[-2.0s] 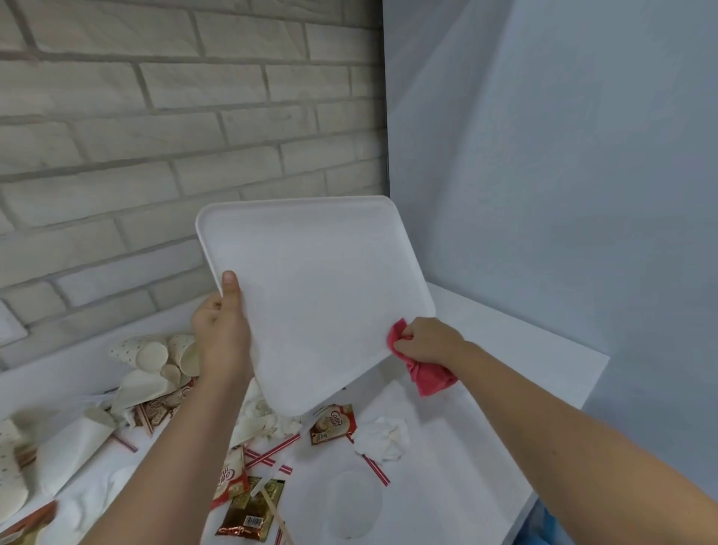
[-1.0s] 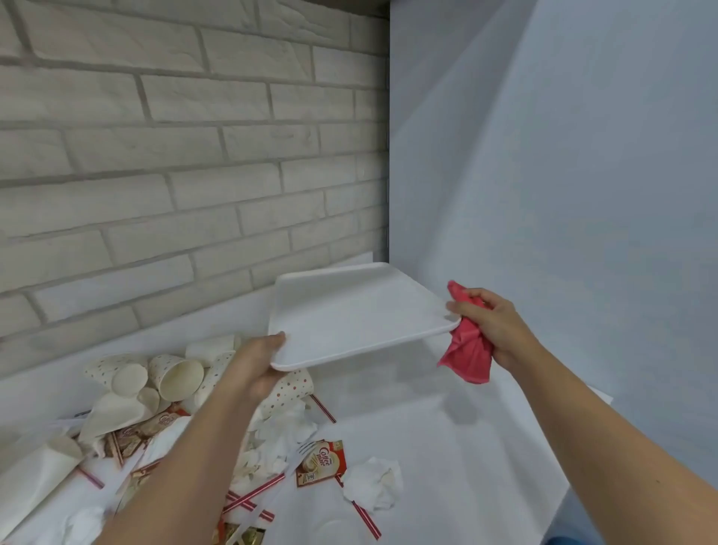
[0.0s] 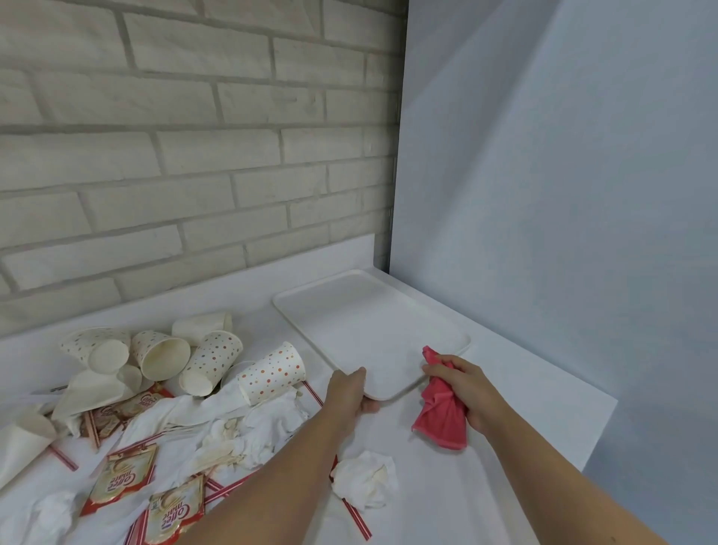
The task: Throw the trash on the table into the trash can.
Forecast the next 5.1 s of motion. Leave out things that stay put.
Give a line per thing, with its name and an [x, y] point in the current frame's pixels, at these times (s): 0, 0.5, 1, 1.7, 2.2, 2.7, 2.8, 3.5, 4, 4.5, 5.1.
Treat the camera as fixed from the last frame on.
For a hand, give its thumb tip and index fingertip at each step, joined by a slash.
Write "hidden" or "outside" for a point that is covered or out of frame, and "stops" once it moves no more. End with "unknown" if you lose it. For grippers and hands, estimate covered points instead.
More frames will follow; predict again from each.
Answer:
red cloth: [442, 409] [455, 423] [440, 439] [450, 424] stops
small crumpled tissue: [365, 479] [365, 479] [365, 479] [355, 476] hidden hidden hidden hidden outside outside outside
round plastic lid: outside outside outside outside [165, 514] outside outside outside outside outside outside
left hand: [364, 373]/[363, 378] [336, 370]/[336, 363] [323, 434]/[325, 429] outside/[312, 509] [146, 490]/[156, 500] [67, 537]/outside [74, 539]/outside outside [44, 544]/outside outside outside
right hand: [421, 372]/[423, 368] [443, 373]/[458, 373] [441, 386]/[470, 377] [347, 484]/[355, 459] outside outside outside outside outside outside outside

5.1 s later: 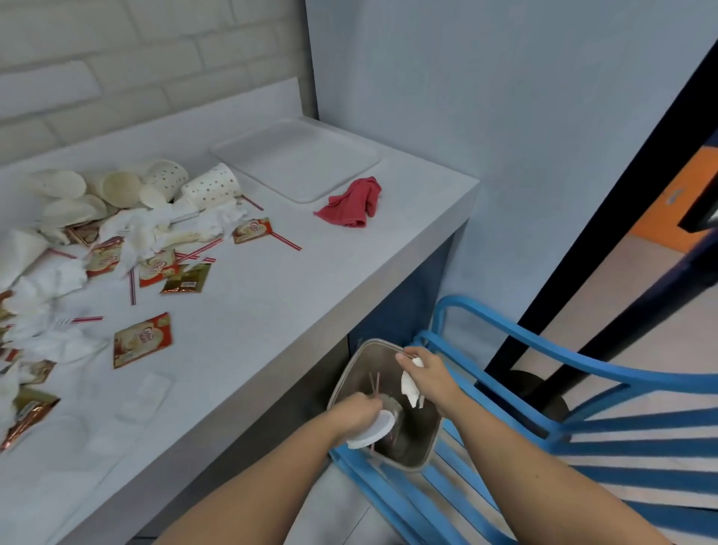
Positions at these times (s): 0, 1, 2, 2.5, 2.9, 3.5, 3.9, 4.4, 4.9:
round plastic lid: [372, 429] [392, 428] [392, 428] [392, 428] [392, 428] [392, 428] [392, 428] [392, 428] hidden
red creamer packet: [142, 339] [142, 339] [103, 340] [85, 361] [92, 336] [140, 269] [352, 297] [413, 378] hidden
long white tissue: [135, 407] [135, 407] [79, 384] [9, 410] outside [23, 227] [324, 277] [379, 367] [381, 416]
left hand: [379, 399]/[377, 407] [250, 305]/[259, 297] [15, 382]/[11, 383] outside outside outside [301, 270]/[298, 262] [378, 361]/[373, 356] [373, 344]/[368, 336]
right hand: [397, 354]/[401, 350] [260, 289]/[256, 299] [80, 354]/[101, 337] [72, 355]/[59, 333] [70, 327]/[54, 304] [124, 262]/[127, 248] [319, 297]/[321, 288] [397, 367]/[399, 349] [397, 347]/[391, 350]

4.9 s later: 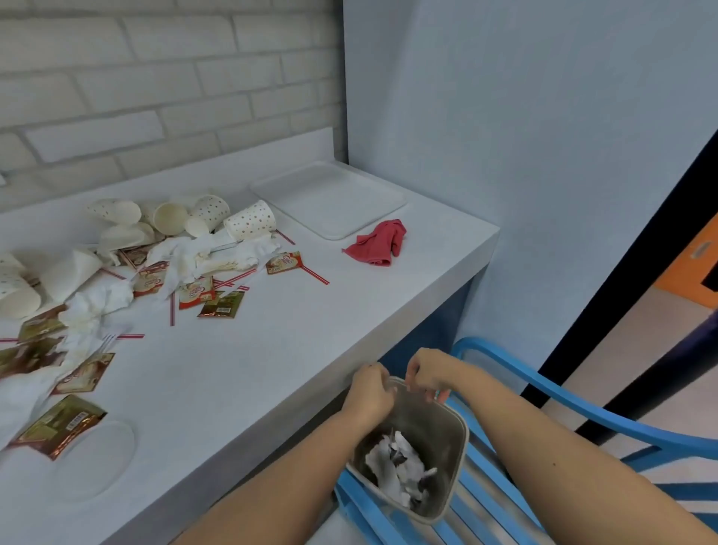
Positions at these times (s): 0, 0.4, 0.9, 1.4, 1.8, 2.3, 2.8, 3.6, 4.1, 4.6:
red creamer packet: [195, 292] [195, 292] [206, 297] [217, 301] [208, 308] [213, 305] [240, 310] [225, 316] [326, 321] [382, 428]
gold sachet: [222, 303] [222, 303] [222, 303] [222, 303] [222, 303] [236, 312] hidden hidden hidden hidden
red creamer packet: [284, 263] [284, 263] [284, 263] [284, 263] [284, 263] [284, 263] [282, 265] [280, 265] [367, 332] [445, 453]
short red straws: [234, 280] [234, 280] [234, 280] [234, 280] [208, 281] [196, 281] [278, 226] [270, 235] [335, 292] [423, 423]
left hand: [394, 381]/[389, 373] [318, 303]/[317, 318] [193, 298]/[203, 299] [205, 293]/[213, 286] [202, 323]/[201, 292] [209, 305]/[213, 302] [240, 311]/[235, 305] [221, 312]/[217, 311] [313, 313]/[321, 311] [376, 425]/[374, 419]
right hand: [418, 386]/[411, 389] [340, 323]/[343, 327] [263, 306]/[259, 305] [246, 282]/[225, 270] [227, 279]/[230, 280] [229, 291]/[230, 293] [275, 247]/[296, 249] [289, 264]/[288, 262] [362, 315]/[360, 314] [453, 438]/[455, 441]

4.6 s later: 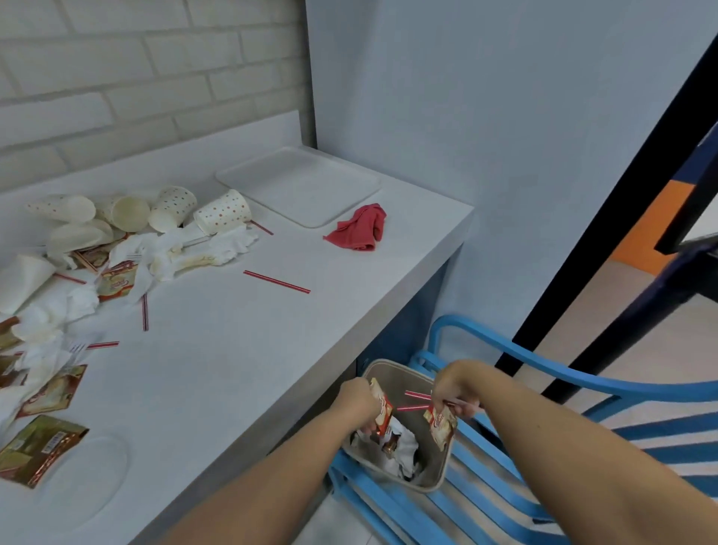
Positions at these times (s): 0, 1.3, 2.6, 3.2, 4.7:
short red straws: [420, 400] [390, 456] hidden hidden hidden
clear round plastic lid: hidden hidden [37, 453] [57, 436] [415, 413]
white tissue: outside outside outside outside [375, 414]
left hand: [375, 407]/[371, 402] [175, 372]/[186, 374] outside outside [380, 392]/[364, 388]
right hand: [448, 410]/[451, 413] [231, 393]/[254, 396] outside/[12, 445] [8, 464]/[18, 417] [416, 387]/[406, 356]

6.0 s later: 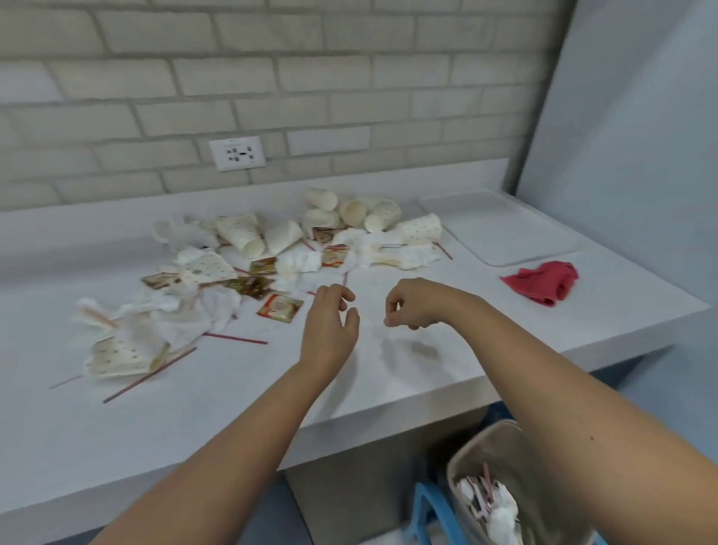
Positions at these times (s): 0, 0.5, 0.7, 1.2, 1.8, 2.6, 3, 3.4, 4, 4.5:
torn crumpled tissue: [151, 306] [151, 306] [154, 306] [156, 309] [148, 250] [103, 279] [179, 262] [324, 266] [543, 375] [510, 486]
large white napkin: [185, 320] [185, 320] [185, 320] [164, 328] [167, 309] [173, 315] [216, 265] [344, 261] [586, 379] [561, 530]
left hand: [350, 308]/[351, 297] [151, 321]/[155, 313] [112, 321]/[119, 316] [120, 304]/[124, 294] [117, 250]/[127, 232] [68, 268]/[64, 269] [151, 247]/[154, 241] [309, 247]/[316, 231] [543, 360]/[557, 355] [517, 462]/[505, 451]
right hand: [384, 320]/[392, 326] [226, 310]/[227, 312] [190, 308]/[190, 305] [171, 292]/[168, 289] [124, 253]/[119, 249] [212, 291]/[207, 289] [264, 243]/[260, 252] [387, 243]/[387, 256] [586, 360]/[590, 382] [569, 520]/[579, 530]

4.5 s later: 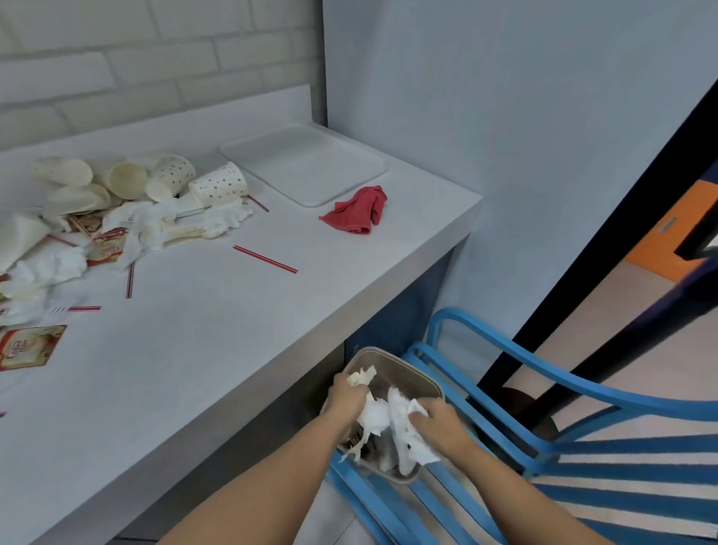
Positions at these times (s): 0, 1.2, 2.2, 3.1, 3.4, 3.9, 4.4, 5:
torn crumpled tissue: [368, 414] [345, 446] hidden hidden hidden hidden hidden hidden
large white napkin: [408, 433] [369, 434] stops
flattened polka-dot paper cup: outside outside outside outside outside outside outside [357, 373]
thin pink straws: outside outside outside outside outside outside outside [406, 281]
left hand: [370, 389]/[361, 382] [216, 341]/[222, 354] outside outside outside outside outside [339, 348]/[341, 315]
right hand: [417, 416]/[421, 424] [240, 337]/[252, 342] outside outside outside outside outside [396, 295]/[387, 305]

